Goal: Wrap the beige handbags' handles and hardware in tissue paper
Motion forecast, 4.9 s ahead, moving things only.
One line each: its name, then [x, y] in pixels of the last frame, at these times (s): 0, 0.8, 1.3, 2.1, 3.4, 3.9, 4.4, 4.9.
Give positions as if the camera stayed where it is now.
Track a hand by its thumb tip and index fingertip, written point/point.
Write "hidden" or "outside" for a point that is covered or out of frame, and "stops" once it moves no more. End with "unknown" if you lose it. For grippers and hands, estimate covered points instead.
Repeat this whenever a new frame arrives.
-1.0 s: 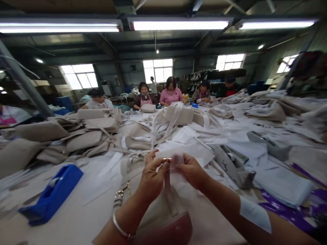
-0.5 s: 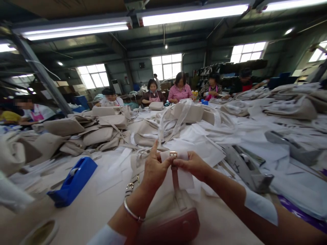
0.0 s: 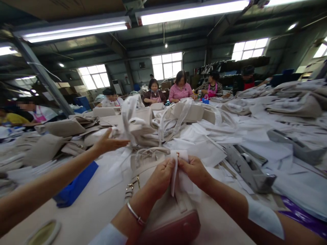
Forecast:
beige handbag: [165, 204] [161, 202] [162, 202] [162, 202] [161, 181] [165, 175] [168, 169] [161, 185]
white tissue paper sheet: [180, 170] [178, 169] [181, 168] [184, 174] [190, 170] [189, 170] [189, 170] [188, 173]
left hand: [177, 160]/[183, 161] [179, 164]/[181, 171] [183, 166]/[184, 176] [185, 167]/[186, 178] [193, 172]/[191, 174] unknown
right hand: [175, 160]/[176, 167] [179, 167]/[176, 168] [181, 163]/[184, 165] [187, 164]/[180, 160] unknown

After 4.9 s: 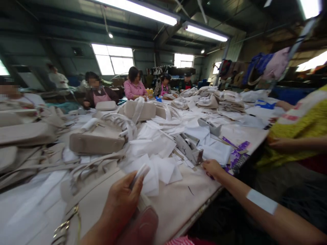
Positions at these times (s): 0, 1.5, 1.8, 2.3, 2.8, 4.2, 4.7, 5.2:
beige handbag: [105, 208] [108, 228] [109, 227] [105, 233] [105, 231] [109, 191] [111, 192] [101, 195]
white tissue paper sheet: [140, 176] [135, 172] [132, 172] [138, 177] [146, 178] [146, 176] [147, 175] [142, 173]
left hand: [144, 175]/[145, 173] [136, 173]/[141, 178] [131, 170]/[135, 180] [136, 181]/[142, 193] [141, 188]/[144, 192] [144, 188]/[142, 198] [147, 187]/[141, 198] [140, 185]/[137, 199]
right hand: [198, 162]/[202, 165] [138, 169]/[146, 173] [141, 168]/[140, 174] [141, 164]/[147, 168] [141, 185]/[139, 181] [152, 179]/[151, 175] [197, 147]/[197, 148] [201, 160]/[205, 165]

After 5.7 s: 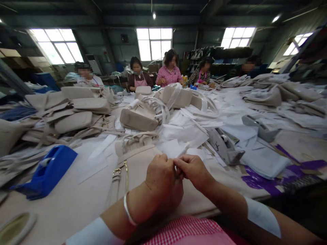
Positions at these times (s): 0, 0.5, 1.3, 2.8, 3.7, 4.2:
beige handbag: [144, 182] [145, 176] [148, 180] [140, 189] [147, 181] [142, 186]
white tissue paper sheet: [176, 169] [175, 166] [172, 151] [156, 157] [160, 155] [160, 155]
left hand: [175, 168]/[172, 171] [171, 168]/[172, 169] [170, 165]/[172, 169] [113, 186]/[114, 186] [129, 162]/[129, 162] [118, 164]/[122, 163]
right hand: [172, 160]/[177, 171] [174, 159]/[179, 171] [170, 159]/[175, 164] [152, 168]/[155, 173] [176, 151]/[181, 147] [176, 144]/[177, 143]

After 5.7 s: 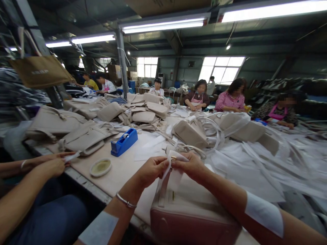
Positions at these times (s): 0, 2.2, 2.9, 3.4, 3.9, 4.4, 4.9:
beige handbag: [193, 203] hidden [200, 202] [200, 206] [197, 204] stops
white tissue paper sheet: [173, 170] hidden [184, 168] [191, 171] [190, 170] [187, 169] [183, 174]
right hand: [171, 163]/[174, 166] outside unknown

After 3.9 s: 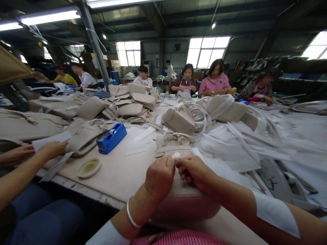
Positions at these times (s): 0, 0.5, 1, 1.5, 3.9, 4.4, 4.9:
beige handbag: [184, 187] [184, 186] [183, 188] [183, 189] hidden [187, 176] [182, 184]
white tissue paper sheet: [176, 157] [173, 156] [168, 161] [170, 160] hidden [176, 152] [174, 158]
left hand: [172, 163]/[172, 165] [169, 161]/[170, 164] [169, 156]/[175, 162] [171, 157]/[178, 156] unknown
right hand: [175, 158]/[179, 167] [173, 162]/[175, 166] [170, 155]/[175, 159] [171, 155]/[174, 164] outside [286, 194]/[284, 199] [162, 167]/[165, 176]

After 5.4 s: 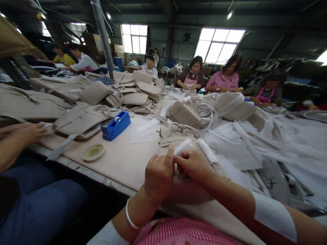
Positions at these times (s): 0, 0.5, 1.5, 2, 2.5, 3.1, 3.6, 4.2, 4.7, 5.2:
beige handbag: [188, 174] [190, 175] [192, 167] [173, 171] [178, 163] [195, 156] [184, 171] [189, 169] [194, 167] [195, 165]
white tissue paper sheet: [206, 151] [206, 151] [206, 144] [211, 156] stops
white tissue paper sheet: [182, 147] [182, 147] [174, 140] [174, 141] [173, 142] stops
left hand: [172, 162]/[174, 149] [171, 159]/[173, 156] [159, 145]/[161, 159] [161, 131]/[157, 125] [198, 130]/[195, 129] [243, 78]/[242, 62] unknown
right hand: [173, 157]/[177, 167] [176, 160]/[176, 167] [211, 147]/[206, 148] [205, 170]/[201, 176] [205, 177]/[201, 181] [211, 136]/[205, 141] [211, 143]/[205, 146] [213, 137]/[189, 148] [194, 159]/[178, 162] [185, 188]/[174, 180]

